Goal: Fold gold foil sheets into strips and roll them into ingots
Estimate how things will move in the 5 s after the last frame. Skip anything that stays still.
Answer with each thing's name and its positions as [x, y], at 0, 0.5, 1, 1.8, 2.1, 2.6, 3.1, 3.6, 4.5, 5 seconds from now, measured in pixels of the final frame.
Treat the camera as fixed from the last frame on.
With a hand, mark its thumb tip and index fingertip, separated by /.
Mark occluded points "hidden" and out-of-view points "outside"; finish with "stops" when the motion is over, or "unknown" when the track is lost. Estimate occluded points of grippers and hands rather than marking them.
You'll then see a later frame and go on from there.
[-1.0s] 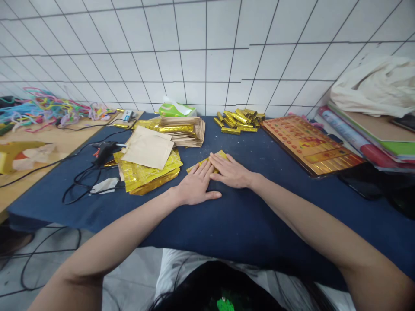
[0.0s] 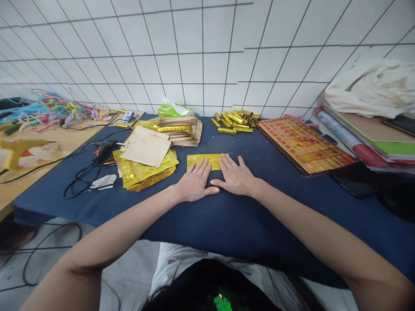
left hand: [220, 190]/[211, 165] [206, 169]/[209, 159] [211, 184]/[210, 160] [212, 185]/[212, 160] [210, 177]/[208, 156] [219, 179]/[214, 158] [214, 171]/[214, 159] [208, 169]/[211, 168] [212, 179]/[213, 164] [209, 176]/[214, 164]
right hand: [211, 180]/[218, 160] [205, 206]/[215, 182] [204, 195]/[208, 169] [207, 196]/[209, 170] [206, 197]/[210, 172] [205, 198]/[209, 169] [214, 193]/[219, 170] [212, 163]/[206, 163] [220, 180]/[216, 159] [225, 176]/[216, 175]

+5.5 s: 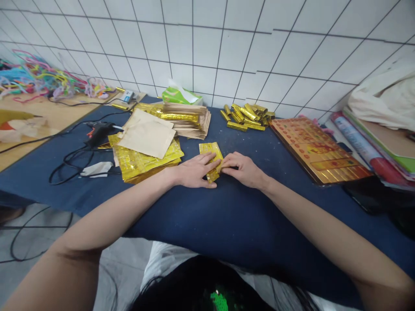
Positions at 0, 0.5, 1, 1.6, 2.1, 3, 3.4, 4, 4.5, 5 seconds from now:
left hand: [216, 188]/[220, 161] [216, 186]/[221, 161] [210, 178]/[213, 175] [209, 173]/[209, 173] [208, 171]/[208, 171] [214, 177]/[213, 175] [213, 169]/[208, 173] [212, 169]/[214, 169] [211, 169]/[221, 158] [212, 172]/[220, 169]
right hand: [223, 170]/[219, 174] [219, 174]/[216, 178] [218, 174]/[216, 177] [223, 171]/[219, 169] [223, 169]/[223, 171] [226, 169]/[223, 170] [224, 166]/[224, 168] [224, 165]/[223, 166] stops

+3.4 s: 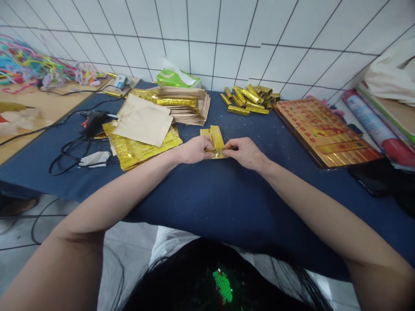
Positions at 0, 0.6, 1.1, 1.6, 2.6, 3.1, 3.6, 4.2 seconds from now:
left hand: [213, 156]/[208, 161] [212, 156]/[214, 156] [210, 156]/[221, 144] [212, 159]/[220, 156] [213, 161]/[219, 158] [213, 189]/[215, 160] [210, 188]/[210, 162] [208, 189]/[210, 161]
right hand: [224, 152]/[224, 155] [224, 152]/[223, 153] [224, 152]/[223, 151] [225, 150]/[223, 150] [219, 178]/[217, 160] unknown

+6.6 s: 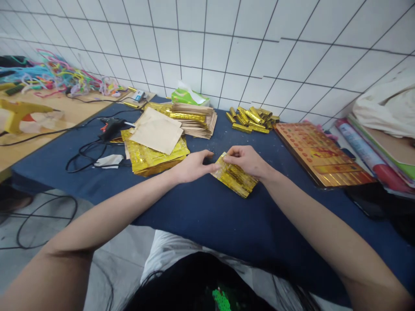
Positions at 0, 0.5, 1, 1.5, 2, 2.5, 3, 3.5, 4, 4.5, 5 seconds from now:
folded gold foil sheet: [235, 177] [231, 182] [218, 173] stops
left hand: [220, 168]/[215, 158] [224, 163]/[217, 168] [210, 156]/[208, 159] [210, 160]/[211, 160] [211, 183]/[217, 166] [211, 186]/[219, 168] [211, 187]/[219, 169] [211, 187]/[218, 169] [211, 187]/[219, 168] [220, 181]/[217, 158] [219, 184]/[216, 159]
right hand: [222, 160]/[226, 162] [224, 157]/[228, 163] [222, 154]/[222, 158] [224, 157]/[221, 158] [228, 171]/[220, 161] [223, 183]/[220, 162] [225, 183]/[221, 161] unknown

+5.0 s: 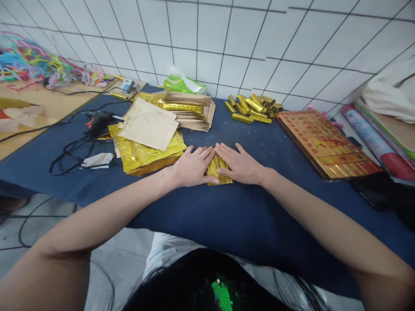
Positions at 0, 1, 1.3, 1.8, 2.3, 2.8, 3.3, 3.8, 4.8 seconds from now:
left hand: [220, 181]/[215, 153] [210, 186]/[212, 156] unknown
right hand: [216, 172]/[213, 149] [211, 173]/[210, 148] [229, 175]/[222, 153] [235, 177]/[223, 173] [229, 173]/[225, 175] [230, 169]/[232, 175] [229, 168]/[235, 177] [231, 170]/[236, 177] [229, 175]/[227, 171]

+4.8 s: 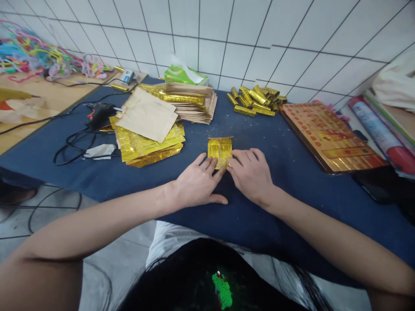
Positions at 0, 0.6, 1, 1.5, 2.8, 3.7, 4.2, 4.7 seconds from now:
folded gold foil sheet: [220, 153] [220, 153] [212, 158] [212, 158] [212, 161] stops
left hand: [228, 202]/[224, 166] [218, 204]/[216, 167] [223, 221]/[219, 177] [225, 222]/[221, 178] [220, 209]/[219, 168] [215, 208]/[219, 169] [214, 207]/[219, 169] [215, 207]/[216, 171]
right hand: [230, 167]/[228, 164] [223, 191]/[224, 172] [231, 175]/[226, 163] [217, 206]/[216, 174] [223, 186]/[222, 163] [218, 178]/[213, 152] [218, 178]/[212, 150] [210, 174]/[205, 151]

